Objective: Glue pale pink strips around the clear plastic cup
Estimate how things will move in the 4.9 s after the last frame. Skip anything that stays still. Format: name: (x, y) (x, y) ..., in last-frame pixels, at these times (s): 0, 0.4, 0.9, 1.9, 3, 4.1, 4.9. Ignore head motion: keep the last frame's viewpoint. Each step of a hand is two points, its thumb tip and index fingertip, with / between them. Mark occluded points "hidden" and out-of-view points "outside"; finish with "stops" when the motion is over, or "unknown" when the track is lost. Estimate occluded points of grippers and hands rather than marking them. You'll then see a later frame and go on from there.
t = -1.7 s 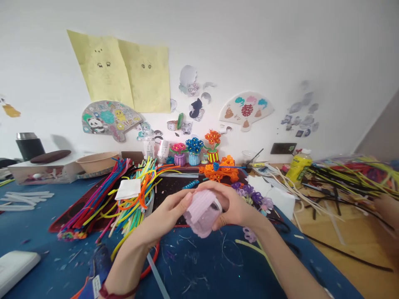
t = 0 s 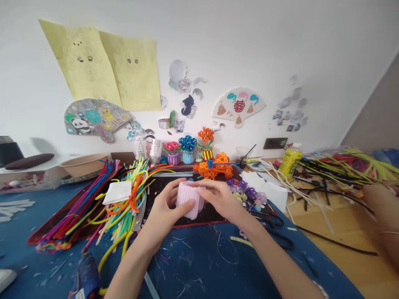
left hand: (197, 199)/(188, 181) (197, 200)/(189, 182) (192, 197)/(188, 185) (192, 199)/(196, 189) (189, 190)/(189, 184) (188, 192)/(189, 191) (185, 192)/(187, 195)
right hand: (197, 191)/(188, 186) (198, 190)/(188, 188) (195, 196)/(187, 190) (196, 199)/(188, 196) (198, 187)/(192, 191) (190, 208)/(189, 188) (187, 228)/(184, 192)

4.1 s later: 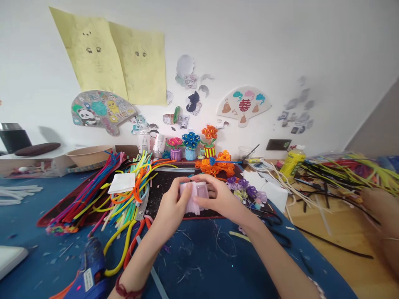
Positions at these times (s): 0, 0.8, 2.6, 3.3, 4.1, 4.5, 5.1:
clear plastic cup wrapped in pale pink strips: (194, 197) (193, 200) (197, 190) (197, 193) (193, 199) (195, 202) (194, 206)
blue hot glue gun: (92, 270) (92, 270) hidden hidden hidden (40, 292) (40, 292)
right hand: (193, 201)/(192, 182) (189, 219)/(186, 186) (194, 206)/(195, 180) (198, 202)/(192, 181) (193, 213)/(189, 191) (192, 218)/(190, 195) (191, 220)/(189, 199)

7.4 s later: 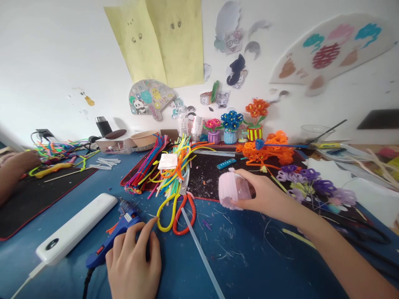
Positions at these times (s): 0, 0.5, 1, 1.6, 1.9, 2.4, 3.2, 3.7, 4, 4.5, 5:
clear plastic cup wrapped in pale pink strips: (235, 189) (236, 188) (238, 182) (241, 183) (241, 185) (245, 185) stops
left hand: (151, 234)/(154, 220) (150, 234)/(154, 221) (151, 233)/(155, 221) (151, 233)/(156, 221) (151, 232)/(157, 221) (152, 226)/(153, 225) (156, 217)/(164, 218) (156, 215)/(162, 217) (159, 217)/(162, 216) (154, 217)/(156, 220) (151, 219)/(152, 231)
right hand: (232, 202)/(230, 174) (237, 198)/(230, 176) (241, 191)/(234, 173) (263, 195)/(234, 172) (262, 190)/(234, 173) (180, 218)/(180, 221) (195, 195)/(189, 199) (198, 205)/(191, 208) (201, 208)/(193, 211) (201, 206)/(192, 211) (205, 207)/(192, 209)

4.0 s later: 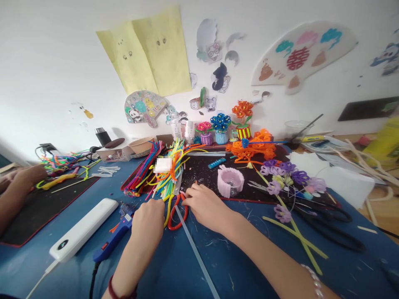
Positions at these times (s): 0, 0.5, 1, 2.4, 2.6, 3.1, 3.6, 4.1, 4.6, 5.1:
long translucent glue stick: (195, 248) (195, 248) (195, 248) (195, 248) (195, 248) (195, 248) (195, 248) (195, 248) (195, 248) (200, 262)
left hand: (155, 215)/(158, 214) (151, 216)/(153, 219) (148, 217)/(149, 229) (156, 224)/(156, 238) (155, 226)/(156, 240) (154, 228)/(155, 240) (154, 232)/(154, 242) (152, 230)/(153, 242) (149, 229)/(151, 241) (148, 229)/(151, 240)
right hand: (192, 205)/(185, 208) (192, 203)/(185, 208) (195, 203)/(185, 206) (168, 235)/(171, 229) (167, 234)/(171, 229) (167, 235)/(170, 232) (168, 239)/(171, 237) (168, 239)/(172, 237) (168, 239)/(171, 237) (162, 237)/(166, 230)

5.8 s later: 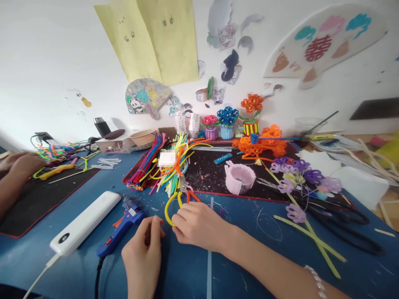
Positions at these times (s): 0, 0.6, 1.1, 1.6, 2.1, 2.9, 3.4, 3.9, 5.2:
left hand: (158, 222)/(162, 228) (169, 221)/(165, 236) (163, 223)/(164, 239) (164, 225)/(167, 237) (168, 226)/(165, 237) (166, 226)/(165, 234) (174, 223)/(168, 235) (168, 227)/(169, 235) (157, 216)/(157, 225)

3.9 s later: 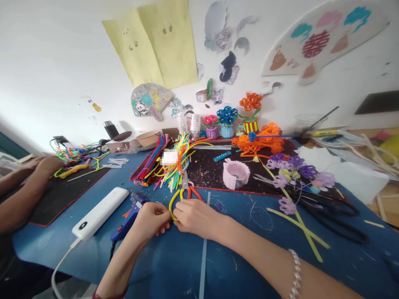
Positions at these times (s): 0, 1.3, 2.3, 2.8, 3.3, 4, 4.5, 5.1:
clear plastic cup wrapped in pale pink strips: (236, 174) (236, 174) (236, 174) (236, 174) (235, 175) (229, 168) (231, 165) (243, 159)
left hand: (169, 217)/(170, 224) (160, 207)/(160, 216) (208, 158)/(216, 151) (202, 155)/(208, 151) (228, 177)/(233, 175) (216, 158)/(218, 161) (215, 152)/(217, 157) (223, 172)/(226, 171)
right hand: (175, 220)/(178, 220) (171, 220)/(178, 221) (210, 155)/(211, 162) (209, 161)/(215, 165) (231, 177)/(237, 184) (228, 166)/(225, 153) (228, 168)/(230, 155) (237, 165)/(244, 152)

